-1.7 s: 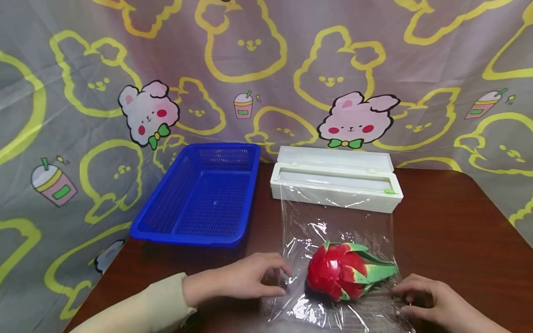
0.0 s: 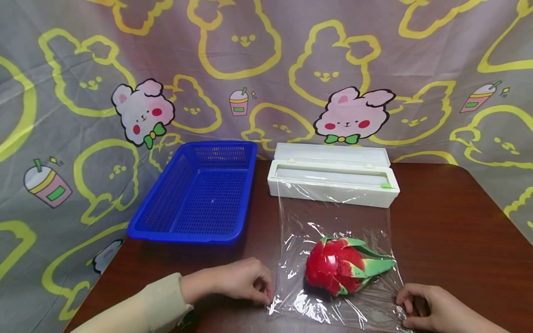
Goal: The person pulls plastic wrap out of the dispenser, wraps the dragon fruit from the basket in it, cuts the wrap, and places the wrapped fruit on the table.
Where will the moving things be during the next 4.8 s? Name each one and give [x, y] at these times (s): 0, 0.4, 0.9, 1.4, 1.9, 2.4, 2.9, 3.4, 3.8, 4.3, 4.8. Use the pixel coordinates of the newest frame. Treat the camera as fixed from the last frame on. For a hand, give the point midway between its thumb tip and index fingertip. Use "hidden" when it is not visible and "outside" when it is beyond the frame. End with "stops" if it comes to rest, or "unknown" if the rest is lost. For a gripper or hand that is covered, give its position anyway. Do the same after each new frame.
clear plastic wrap sheet: [336, 256] [336, 257] [337, 256] [336, 253] [336, 247] [335, 242] stops
left hand: [268, 304] [268, 304] [269, 296] [269, 297] [278, 269] [302, 241] [310, 241] [315, 246] [310, 241] [306, 261] [312, 266]
right hand: [404, 319] [407, 323] [402, 325] [408, 318] [405, 285] [382, 259] [371, 254] [370, 257] [371, 260] [377, 271] [371, 270]

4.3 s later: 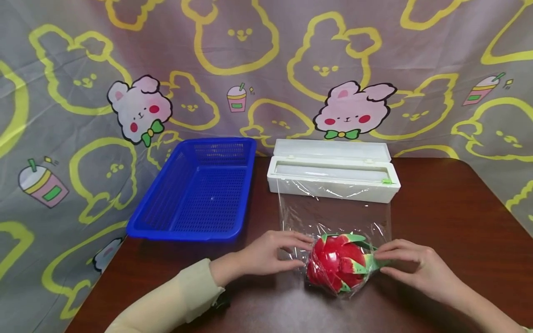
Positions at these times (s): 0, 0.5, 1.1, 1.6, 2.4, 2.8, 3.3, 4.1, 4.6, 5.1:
red and green dragon fruit: [341, 263] [341, 263] [341, 262] [341, 252] [341, 242] [340, 237] stops
clear plastic wrap sheet: [336, 239] [336, 239] [335, 238] [335, 232] [335, 227] stops
left hand: [307, 258] [313, 263] [314, 259] [315, 252] [313, 233] [312, 225] [312, 228] stops
right hand: [378, 267] [372, 266] [370, 264] [367, 252] [360, 237] [358, 233] [358, 233] [360, 230] [364, 247] [364, 244]

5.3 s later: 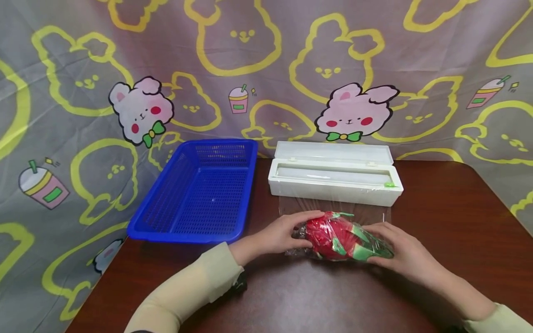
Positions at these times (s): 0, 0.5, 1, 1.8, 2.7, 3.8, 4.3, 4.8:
red and green dragon fruit: [341, 237] [342, 235] [341, 230] [341, 224] [341, 219] [340, 211] stops
clear plastic wrap sheet: [337, 226] [337, 225] [336, 221] [337, 216] [337, 213] [337, 207] stops
left hand: [318, 231] [319, 228] [317, 223] [319, 217] [321, 216] [322, 208] [311, 204] [300, 198]
right hand: [365, 247] [363, 246] [364, 238] [364, 229] [363, 224] [353, 216] stops

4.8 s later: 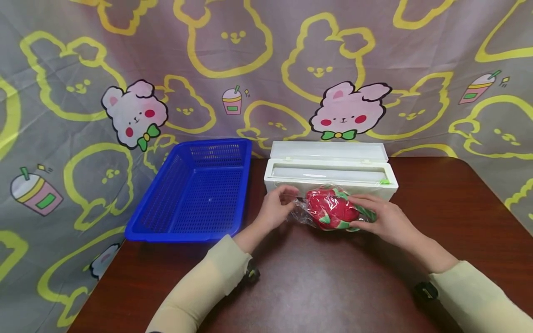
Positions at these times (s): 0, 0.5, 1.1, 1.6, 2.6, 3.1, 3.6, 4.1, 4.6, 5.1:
red and green dragon fruit: [336, 209] [335, 209] [334, 207] [336, 208] [339, 209] [339, 209] [338, 208] [338, 208] [340, 208] [350, 209]
clear plastic wrap sheet: [332, 206] [331, 206] [331, 204] [332, 205] [335, 206] [334, 205] [334, 205] [335, 205] [336, 205] [349, 206]
left hand: [296, 197] [315, 206] [326, 206] stops
right hand: [350, 214] [350, 214] [348, 212] [351, 211] [390, 183] stops

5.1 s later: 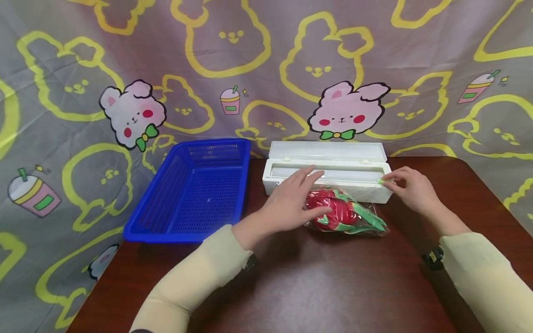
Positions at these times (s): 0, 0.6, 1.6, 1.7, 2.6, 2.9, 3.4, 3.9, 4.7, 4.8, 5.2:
green cutter slider: [381, 181] [381, 181] [381, 181] [381, 181] [381, 181] [381, 181] [381, 181] [385, 181] [392, 182] stops
left hand: [326, 191] [311, 173] [386, 177] [387, 180] [385, 182] [384, 183] [385, 184] [389, 185] [388, 183] [387, 183] [381, 184]

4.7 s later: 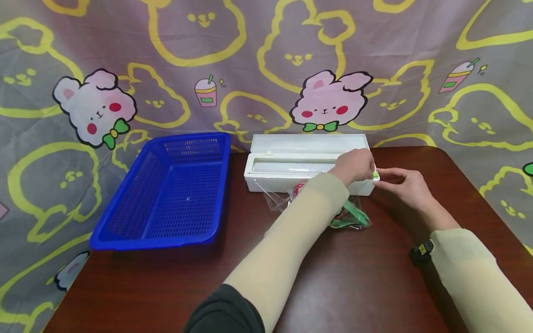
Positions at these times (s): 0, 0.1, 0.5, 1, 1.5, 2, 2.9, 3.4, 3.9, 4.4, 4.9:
green cutter slider: [375, 174] [375, 174] [373, 174] [373, 174] [373, 174] [373, 174] [375, 175] [372, 174] [371, 175] [359, 174] [349, 174]
left hand: [371, 175] [371, 175] [365, 177] [361, 178] [365, 178] [372, 174] [370, 176] [367, 176] [365, 175] [354, 173] [345, 170]

